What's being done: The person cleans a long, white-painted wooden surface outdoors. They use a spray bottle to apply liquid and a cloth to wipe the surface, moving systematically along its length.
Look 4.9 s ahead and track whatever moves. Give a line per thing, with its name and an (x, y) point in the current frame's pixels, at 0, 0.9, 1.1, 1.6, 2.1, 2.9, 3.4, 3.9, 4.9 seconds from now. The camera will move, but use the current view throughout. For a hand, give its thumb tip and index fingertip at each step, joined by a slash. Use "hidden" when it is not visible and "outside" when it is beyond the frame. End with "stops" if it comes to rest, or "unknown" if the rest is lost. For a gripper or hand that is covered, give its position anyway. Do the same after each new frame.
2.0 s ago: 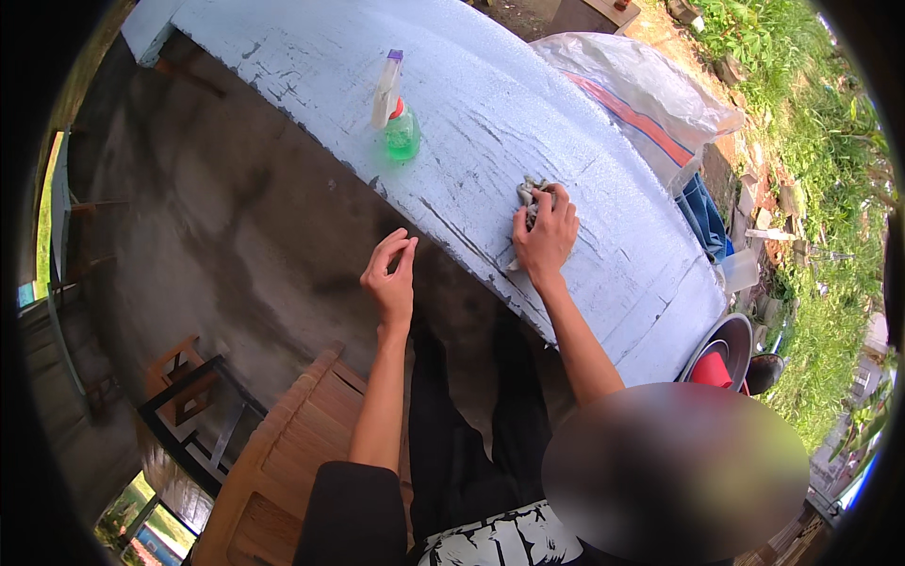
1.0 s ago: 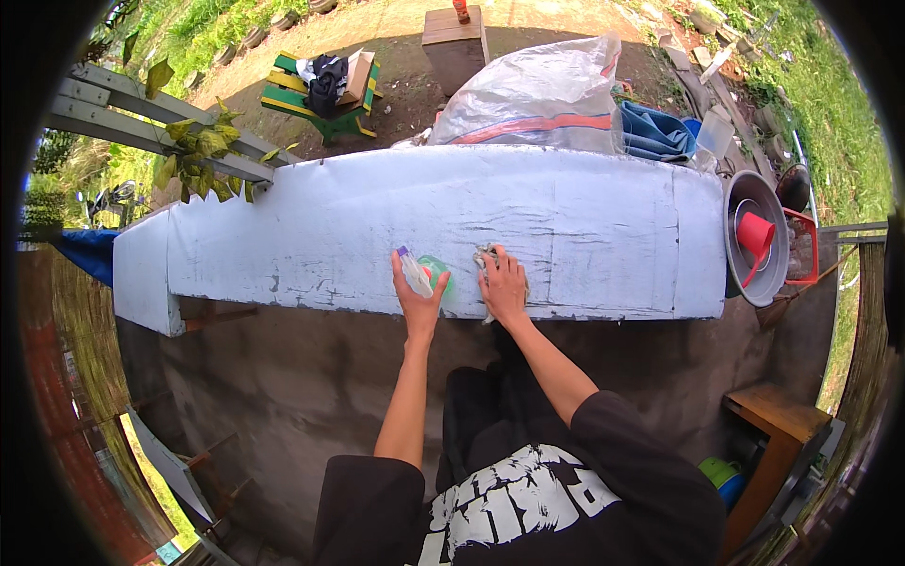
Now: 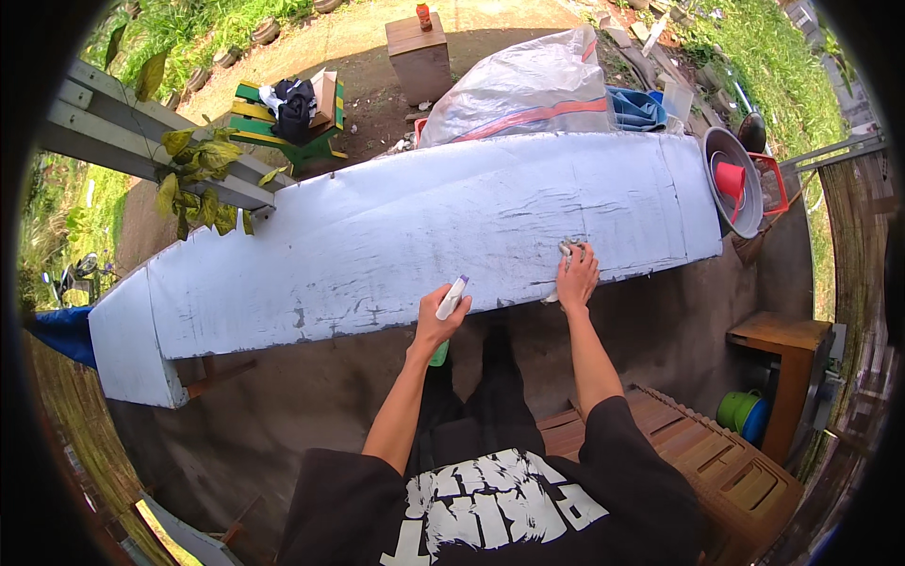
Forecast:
green spray bottle with white trigger head: (444, 324) (468, 334) (469, 336) (436, 322) (389, 306) (351, 249) (355, 236) stops
crumpled grey cloth: (570, 259) (615, 240) (558, 229) (589, 217) (437, 245) (411, 258) (453, 173) (466, 232) (409, 168)
left hand: (468, 297)/(458, 301) (478, 302)/(472, 310) (476, 305)/(470, 313) (435, 285)/(431, 294) (401, 279)/(394, 280) (362, 232)/(356, 225) (364, 230)/(360, 225) (354, 241)/(348, 239) (353, 243)/(346, 241)
right hand: (561, 260)/(570, 246) (606, 237)/(617, 226) (549, 233)/(561, 217) (580, 221)/(586, 203) (438, 252)/(438, 226) (420, 272)/(412, 241) (450, 180)/(453, 156) (469, 243)/(463, 217) (415, 182)/(401, 168)

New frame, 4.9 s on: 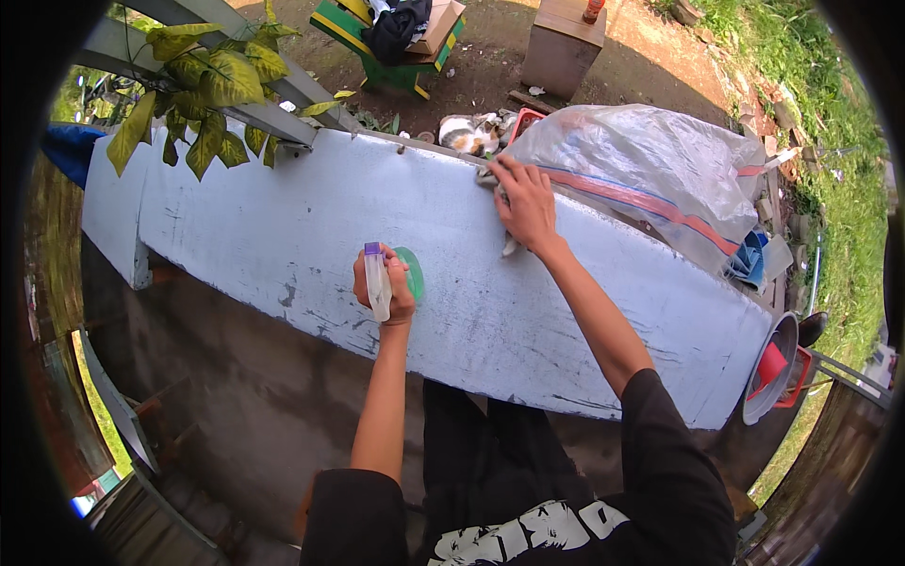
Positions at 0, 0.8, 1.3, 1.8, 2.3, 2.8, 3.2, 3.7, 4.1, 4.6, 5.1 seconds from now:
green spray bottle with white trigger head: (392, 279) (389, 269) (464, 291) (462, 295) (466, 295) (465, 295) (466, 301) (344, 371) (310, 396) (376, 407) (434, 402)
crumpled grey cloth: (501, 188) (560, 211) (679, 288) (561, 273) (580, 342) (561, 282) (552, 282) (453, 303) (470, 286) (604, 343) (613, 336)
left hand: (388, 260)/(380, 251) (389, 246)/(381, 232) (468, 273)/(463, 258) (467, 278)/(461, 260) (468, 281)/(461, 260) (467, 278)/(460, 260) (473, 285)/(471, 267) (364, 339)/(358, 339) (332, 368)/(327, 374) (402, 377)/(396, 380) (461, 370)/(452, 378)
right hand: (499, 209)/(492, 183) (560, 216)/(568, 189) (673, 279)/(690, 269) (560, 287)/(568, 258) (585, 347)/(587, 325) (552, 290)/(572, 266) (545, 307)/(555, 284) (456, 320)/(456, 302) (463, 301)/(468, 283) (595, 345)/(608, 332) (607, 340)/(621, 328)

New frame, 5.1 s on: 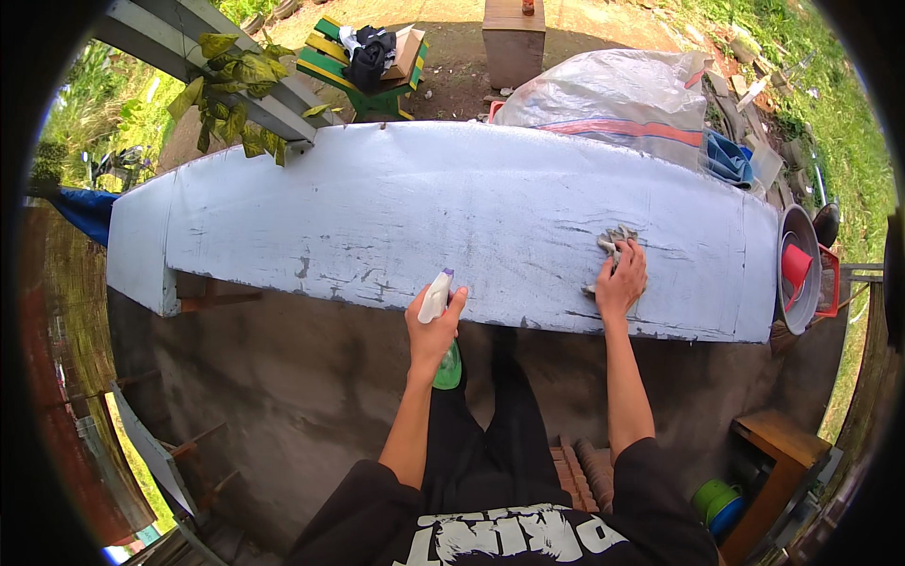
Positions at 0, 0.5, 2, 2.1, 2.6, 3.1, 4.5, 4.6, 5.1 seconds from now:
green spray bottle with white trigger head: (440, 328) (352, 334) (270, 292) (269, 275) (323, 219) (320, 213) (327, 204) stops
crumpled grey cloth: (614, 252) (411, 280) (452, 224) (458, 187) (491, 231) (404, 237) (448, 192) (453, 164) (463, 207)
left hand: (460, 289)/(454, 301) (358, 297)/(357, 306) (273, 263)/(277, 265) (273, 244)/(276, 245) (328, 203)/(329, 197) (323, 198)/(325, 194) (333, 190)/(330, 181) stops
right hand: (609, 258)/(619, 243) (423, 291)/(416, 268) (445, 235)/(447, 218) (448, 198)/(455, 184) (482, 244)/(488, 225) (406, 252)/(406, 232) (443, 205)/(442, 184) (448, 177)/(452, 158) (462, 219)/(458, 198)

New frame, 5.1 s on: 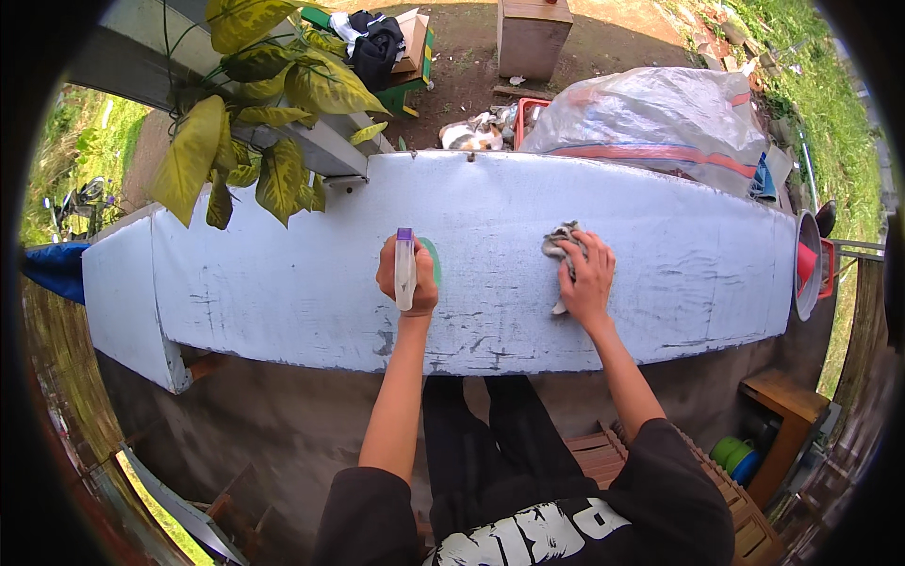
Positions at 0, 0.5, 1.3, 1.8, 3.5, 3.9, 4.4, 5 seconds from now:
green spray bottle with white trigger head: (412, 267) (400, 262) (501, 348) (635, 304) (407, 392) (362, 407) (376, 409) (353, 403)
crumpled grey cloth: (564, 250) (503, 270) (636, 314) (660, 287) (597, 245) (483, 325) (435, 319) (383, 284)
left hand: (416, 251)/(407, 238) (400, 243)/(393, 227) (503, 329)/(505, 316) (639, 284)/(641, 273) (406, 362)/(393, 347) (365, 373)/(364, 374) (378, 369)/(379, 380) (348, 366)/(350, 380)
right hand: (562, 263)/(559, 241) (504, 288)/(504, 264) (630, 324)/(637, 305) (658, 301)/(666, 283) (587, 252)/(592, 235) (487, 332)/(480, 316) (447, 329)/(438, 310) (401, 296)/(388, 279)

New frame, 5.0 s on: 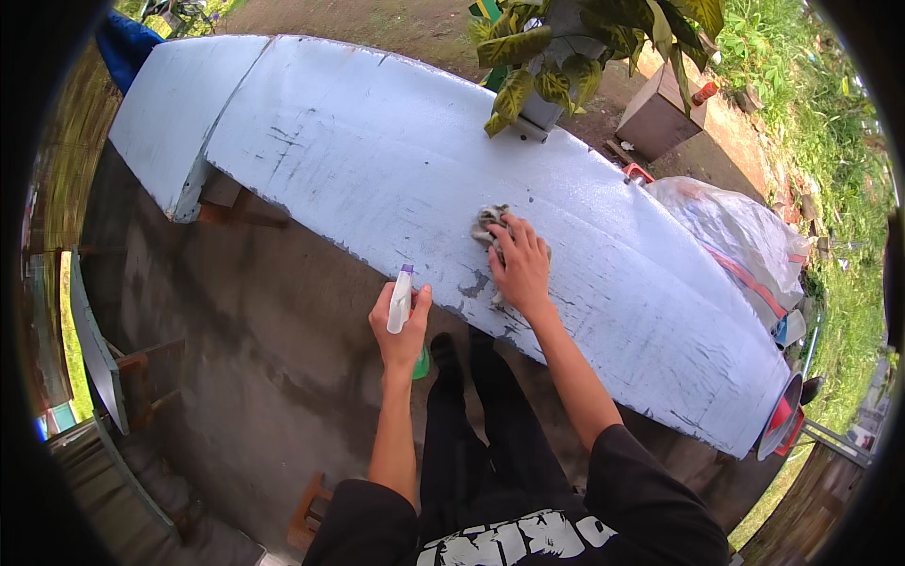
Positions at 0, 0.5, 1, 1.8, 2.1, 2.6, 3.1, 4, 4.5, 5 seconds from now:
green spray bottle with white trigger head: (406, 327) (385, 326) (362, 312) (284, 218) (296, 206) (290, 201) (295, 203) (286, 189) (278, 180) (268, 207)
crumpled grey cloth: (493, 233) (500, 181) (541, 184) (418, 183) (474, 250) (390, 220) (394, 161) (441, 168) (390, 126) (407, 91)
left hand: (427, 287)/(418, 302) (403, 283)/(393, 292) (373, 271)/(369, 277) (300, 185)/(301, 186) (311, 180)/(312, 174) (300, 179)/(303, 173) (305, 184)/(308, 175) (294, 170)/(299, 163) (289, 161)/(292, 155) (286, 176)/(284, 182)
right hand: (503, 254)/(503, 232) (491, 193)/(499, 178) (529, 193)/(536, 178) (416, 196)/(422, 179) (470, 257)/(477, 241) (395, 234)/(400, 215) (374, 179)/(399, 153) (438, 184)/(445, 159) (382, 145)/(393, 121) (401, 105)/(403, 86)

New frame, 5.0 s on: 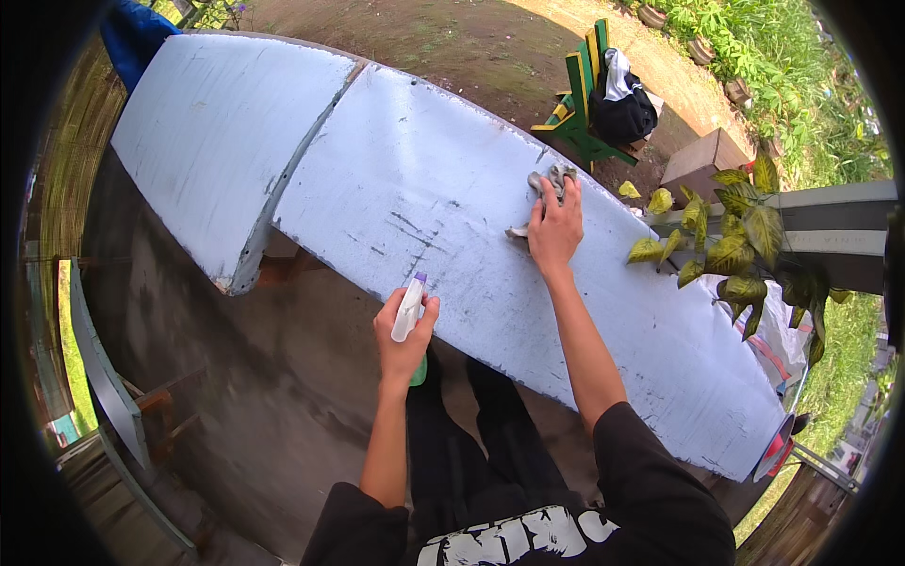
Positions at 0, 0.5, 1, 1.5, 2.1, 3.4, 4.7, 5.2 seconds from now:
green spray bottle with white trigger head: (410, 333) (423, 299) (392, 338) (382, 334) (343, 332) (285, 210) (274, 210) (275, 210)
crumpled grey cloth: (547, 192) (581, 278) (579, 287) (507, 274) (462, 228) (390, 185) (415, 136) (435, 111)
left hand: (431, 298)/(424, 301) (445, 256)/(435, 275) (406, 299)/(400, 317) (388, 293)/(384, 311) (346, 291)/(341, 307) (290, 184)/(292, 181) (276, 194)/(277, 183) (278, 194)/(279, 185)
right hand: (540, 208)/(543, 185) (575, 287)/(579, 265) (574, 296)/(577, 276) (511, 288)/(506, 265) (467, 246)/(465, 223) (393, 206)/(401, 178) (413, 160)/(422, 133) (426, 125)/(441, 102)

